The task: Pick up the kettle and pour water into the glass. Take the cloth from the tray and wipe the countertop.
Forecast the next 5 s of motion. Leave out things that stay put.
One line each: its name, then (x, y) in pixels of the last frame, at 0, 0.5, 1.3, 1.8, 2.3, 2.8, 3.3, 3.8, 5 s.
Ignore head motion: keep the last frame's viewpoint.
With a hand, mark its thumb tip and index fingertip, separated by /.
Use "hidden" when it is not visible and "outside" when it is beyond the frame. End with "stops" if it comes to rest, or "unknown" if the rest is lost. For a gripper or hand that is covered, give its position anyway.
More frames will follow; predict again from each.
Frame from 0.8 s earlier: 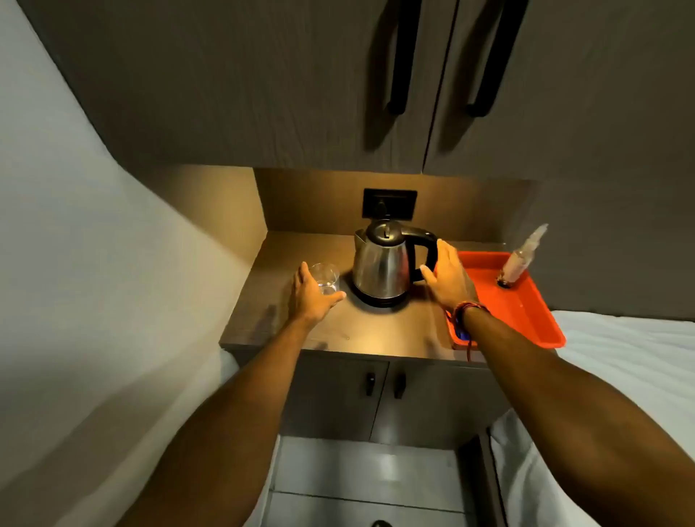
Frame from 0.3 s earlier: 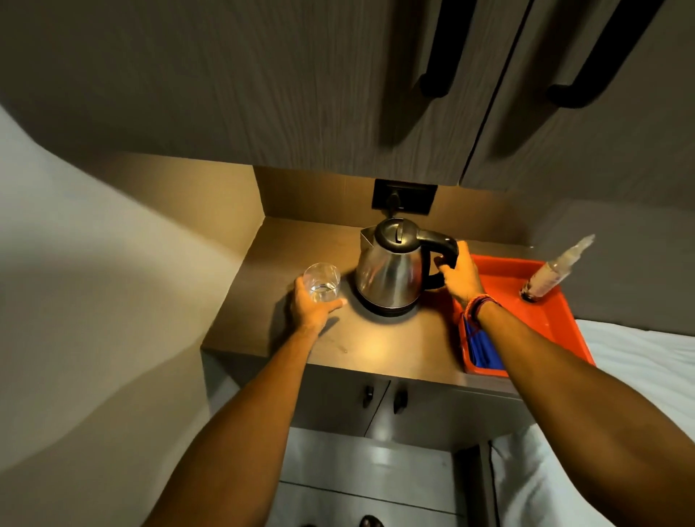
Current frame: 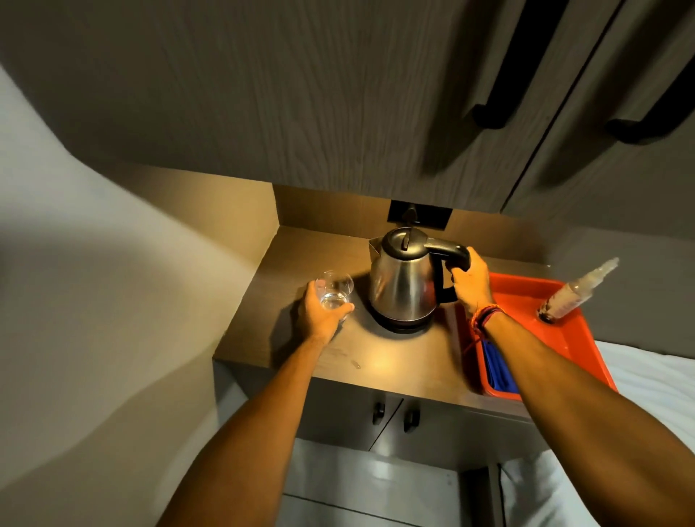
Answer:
steel electric kettle: (404, 278) (383, 274) (359, 281) (358, 278) (367, 276) (396, 277) (409, 285) stops
clear drinking glass: (333, 290) (319, 289) (305, 297) (308, 298) (315, 294) (329, 274) (333, 278) (334, 291) (336, 295)
blue cloth: (498, 368) (498, 368) (498, 368) (498, 368) (498, 368) (498, 368) (498, 368) (498, 368) (519, 368)
left hand: (353, 306)/(325, 282) (327, 306)/(307, 282) (315, 313)/(293, 290) (316, 314)/(297, 290) (320, 316)/(304, 288) (344, 298)/(315, 265) (349, 299)/(323, 273) (352, 311)/(322, 282) (505, 365)/(505, 354)
right hand: (457, 275)/(448, 258) (409, 241)/(405, 228) (361, 245)/(356, 234) (361, 244)/(355, 229) (382, 239)/(377, 229) (451, 270)/(440, 255) (464, 285)/(457, 263) (459, 306)/(464, 284) (520, 354)/(528, 362)

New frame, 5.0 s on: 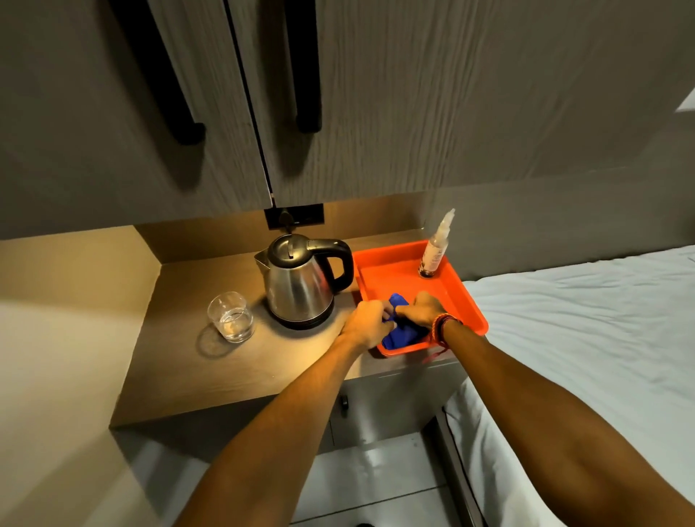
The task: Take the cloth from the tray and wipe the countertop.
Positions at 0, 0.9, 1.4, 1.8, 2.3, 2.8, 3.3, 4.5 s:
clear drinking glass: (231, 318) (231, 318) (229, 317) (231, 313) (190, 303) (128, 317) (154, 317) (224, 314)
blue cloth: (402, 325) (253, 364) (246, 370) (249, 367) (229, 337) (182, 354) (224, 326) (260, 364)
left hand: (389, 326)/(389, 317) (252, 358)/(238, 358) (239, 337)/(196, 315) (243, 323)/(206, 309) (204, 316)/(166, 300) (150, 321)/(101, 312) (174, 323)/(128, 311) (241, 328)/(207, 308)
right hand: (399, 313)/(407, 317) (269, 359)/(274, 346) (237, 391)/(249, 351) (236, 394)/(246, 354) (219, 356)/(228, 321) (168, 385)/(168, 350) (219, 341)/(223, 313) (277, 351)/(287, 331)

